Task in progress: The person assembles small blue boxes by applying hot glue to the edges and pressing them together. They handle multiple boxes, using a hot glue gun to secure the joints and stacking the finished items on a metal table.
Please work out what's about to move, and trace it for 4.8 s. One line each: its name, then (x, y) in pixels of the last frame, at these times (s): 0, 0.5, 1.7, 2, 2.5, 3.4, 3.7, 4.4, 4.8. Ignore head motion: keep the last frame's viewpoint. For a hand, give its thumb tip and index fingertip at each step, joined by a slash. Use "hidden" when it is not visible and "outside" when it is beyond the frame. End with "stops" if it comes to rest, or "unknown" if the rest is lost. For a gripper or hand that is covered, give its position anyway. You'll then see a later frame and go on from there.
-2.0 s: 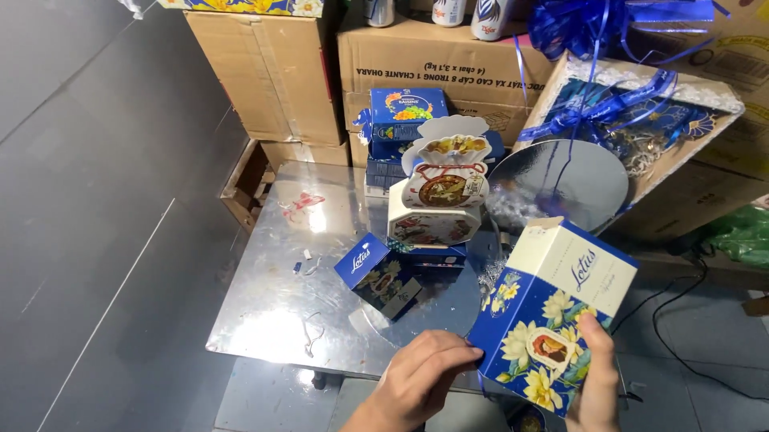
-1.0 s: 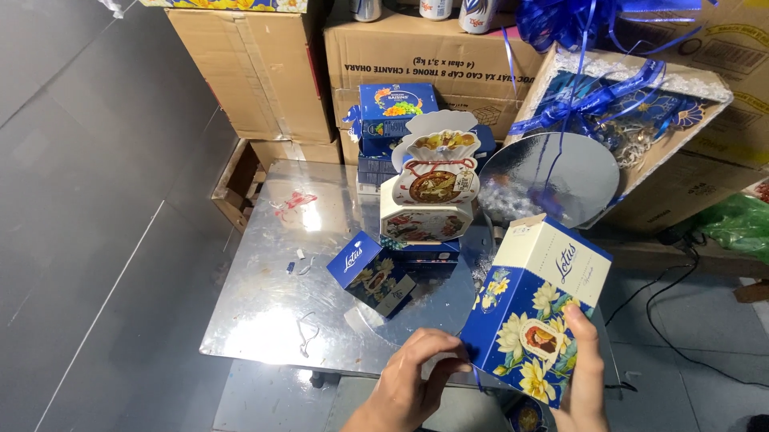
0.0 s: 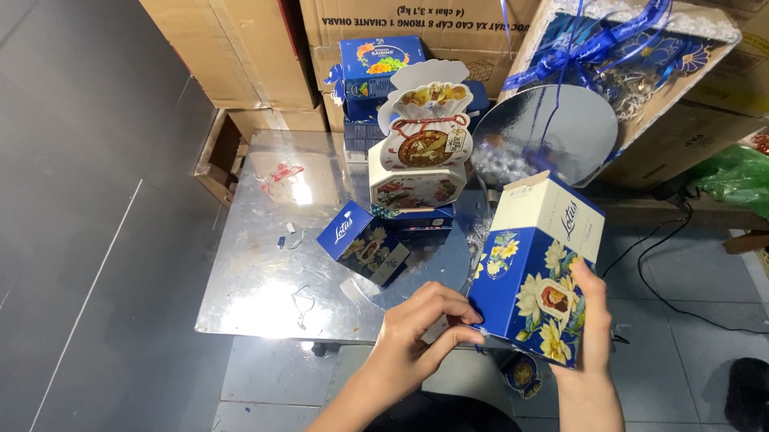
tall blue and cream floral Lotus box: (537, 269) (546, 272) (578, 271) (578, 287) (646, 306) (560, 255) (499, 245) (462, 244) (461, 242)
left hand: (481, 337)/(476, 319) (500, 360)/(483, 338) (455, 313)/(464, 306) (453, 323)/(459, 311) (497, 331)/(496, 338) (335, 283)/(356, 288) (260, 264)/(270, 279) (296, 287)/(297, 288) (300, 287)/(299, 287)
right hand: (581, 266)/(551, 245) (589, 270)/(558, 240) (577, 307)/(602, 251) (573, 334)/(635, 271) (689, 379)/(708, 277) (589, 265)/(568, 238) (497, 272)/(513, 239) (470, 265)/(474, 244) (469, 263)/(475, 240)

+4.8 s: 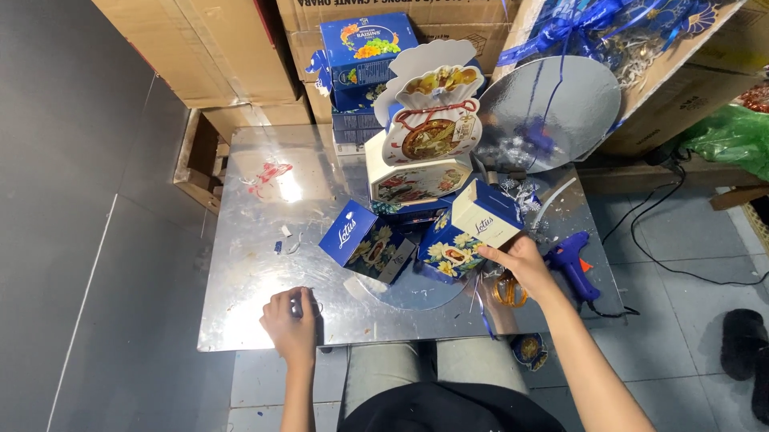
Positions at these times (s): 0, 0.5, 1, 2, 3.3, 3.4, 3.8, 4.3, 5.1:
tall blue and cream floral Lotus box: (470, 230) (475, 234) (473, 235) (472, 233) (466, 234) (466, 234) (465, 233) (506, 233) (523, 288)
left hand: (305, 292)/(304, 292) (304, 292)/(303, 293) (302, 292)/(303, 292) (302, 292)/(302, 293) (302, 293)/(302, 293) (302, 293)/(302, 293) (301, 294)/(302, 294) (281, 305)/(268, 294) (516, 360)/(485, 304)
right hand: (480, 252)/(483, 226) (481, 253)/(495, 226) (479, 252)/(494, 227) (476, 253)/(493, 224) (478, 253)/(488, 228) (477, 253)/(488, 229) (477, 253)/(488, 231) (516, 263)/(523, 227) (575, 274)/(593, 240)

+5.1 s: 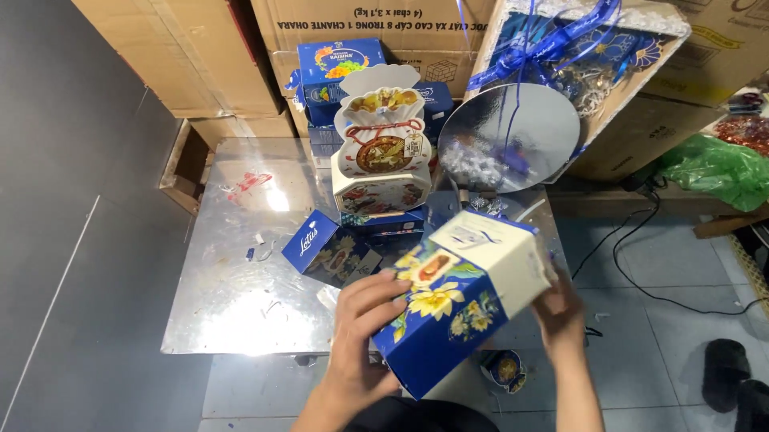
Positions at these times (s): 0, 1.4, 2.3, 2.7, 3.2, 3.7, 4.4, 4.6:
tall blue and cream floral Lotus box: (463, 298) (443, 262) (421, 266) (427, 267) (428, 270) stops
blue hot glue gun with orange trigger: hidden (619, 297) (578, 294) (570, 328) (566, 323) (576, 319) (577, 328) (565, 339)
left hand: (429, 360)/(400, 305) (436, 322)/(426, 296) (423, 323)/(407, 297) (423, 332)/(421, 316) (425, 332)/(421, 322) (430, 334)/(423, 324) (425, 332)/(427, 326) (424, 333)/(424, 324)
right hand: (526, 289)/(544, 256) (621, 314)/(566, 314) (567, 368)/(531, 307) (581, 347)/(532, 358) (567, 336)/(539, 355) (574, 331)/(554, 356) (579, 352)/(561, 374) (566, 366)/(549, 383)

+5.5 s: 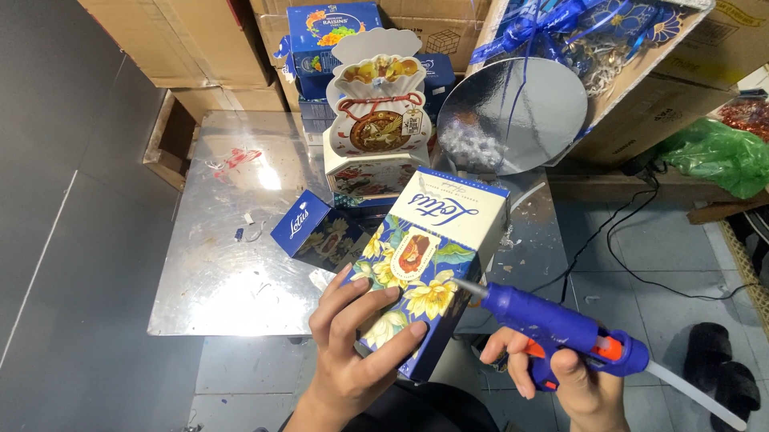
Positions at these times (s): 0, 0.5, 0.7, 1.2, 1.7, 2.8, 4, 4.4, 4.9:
tall blue and cream floral Lotus box: (428, 266) (430, 272) (431, 273) (453, 293) (455, 299) (428, 282) stops
blue hot glue gun with orange trigger: (559, 332) (572, 315) (587, 306) (605, 297) (635, 338) (580, 365) (583, 379) (597, 369) (596, 360)
left hand: (418, 339)/(414, 324) (426, 346)/(415, 330) (422, 341)/(418, 328) (415, 353)/(429, 341) (411, 365)/(416, 340) (425, 365)/(399, 341) (423, 363)/(401, 353) (423, 361)/(401, 354) (430, 363)/(414, 364)
right hand: (566, 355)/(512, 346) (580, 337)/(523, 329) (593, 330)/(536, 325) (614, 297)/(575, 350) (654, 371)/(584, 368) (591, 367)/(535, 374) (580, 344)/(540, 387) (594, 341)/(549, 376) (598, 391)/(579, 368)

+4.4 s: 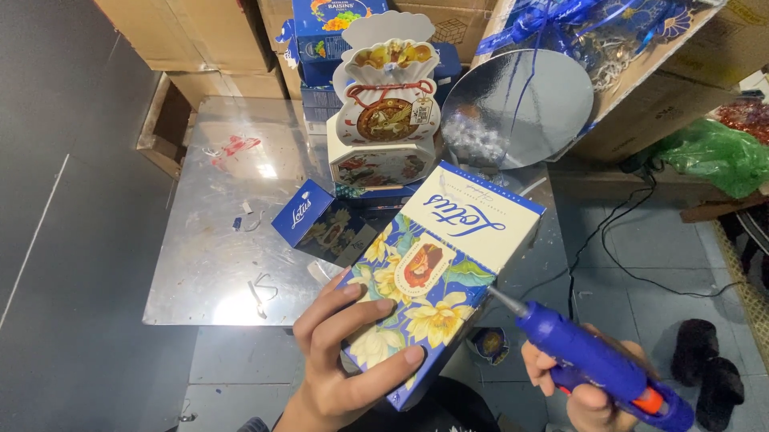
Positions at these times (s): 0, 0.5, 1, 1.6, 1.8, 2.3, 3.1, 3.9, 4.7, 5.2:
tall blue and cream floral Lotus box: (433, 280) (433, 279) (431, 275) (449, 289) (446, 289) (446, 292) (451, 293) (467, 307) (454, 321) (450, 307)
blue hot glue gun with orange trigger: (597, 364) (601, 355) (589, 349) (589, 363) (589, 360) (576, 371) (551, 380) (577, 356) (530, 362) (594, 357)
left hand: (430, 354)/(410, 347) (436, 356)/(423, 357) (435, 352)/(426, 351) (434, 365)/(416, 340) (428, 364)/(414, 339) (435, 365)/(412, 333) (437, 363)/(413, 332) (437, 372)/(410, 313) (437, 381)/(407, 313) (429, 377)/(425, 322)
right hand: (595, 336)/(549, 370) (604, 386)/(583, 363) (595, 376)/(554, 374) (594, 401)/(542, 368) (578, 394)/(545, 361) (577, 338)/(528, 384) (562, 346)/(511, 385) (544, 358)/(551, 340) (496, 377)/(531, 329) (570, 378)/(555, 332)

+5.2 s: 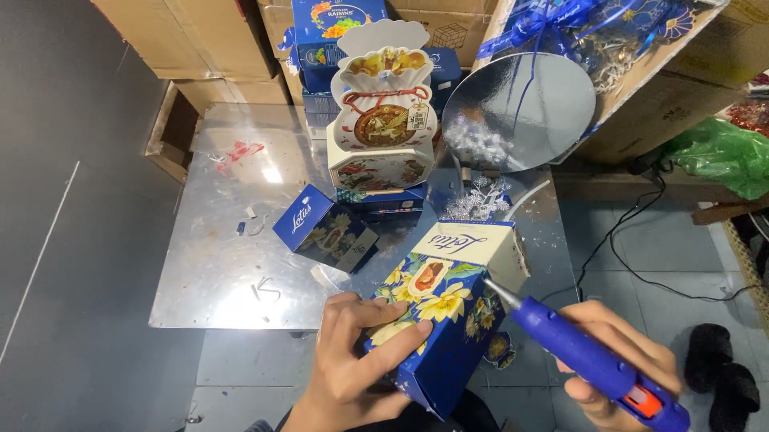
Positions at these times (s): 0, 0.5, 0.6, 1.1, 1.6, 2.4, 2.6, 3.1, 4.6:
tall blue and cream floral Lotus box: (446, 310) (440, 306) (443, 304) (441, 292) (443, 291) (453, 324) (456, 337) (450, 339) (460, 348)
blue hot glue gun with orange trigger: (591, 360) (589, 350) (586, 362) (592, 356) (594, 361) (605, 362) (579, 379) (583, 393) (633, 350)
left hand: (424, 380)/(421, 324) (424, 376)/(418, 324) (425, 374)/(420, 326) (440, 365)/(431, 343) (443, 368)/(434, 340) (428, 387)/(418, 324) (424, 403)/(414, 342) (425, 409)/(420, 366) (423, 416)/(426, 365)
right hand: (566, 382)/(554, 335) (562, 372)/(548, 334) (558, 375)/(544, 344) (578, 351)/(554, 333) (609, 337)/(570, 315) (601, 378)/(548, 355) (557, 397)/(550, 376) (557, 412)/(549, 376) (664, 351)/(577, 371)

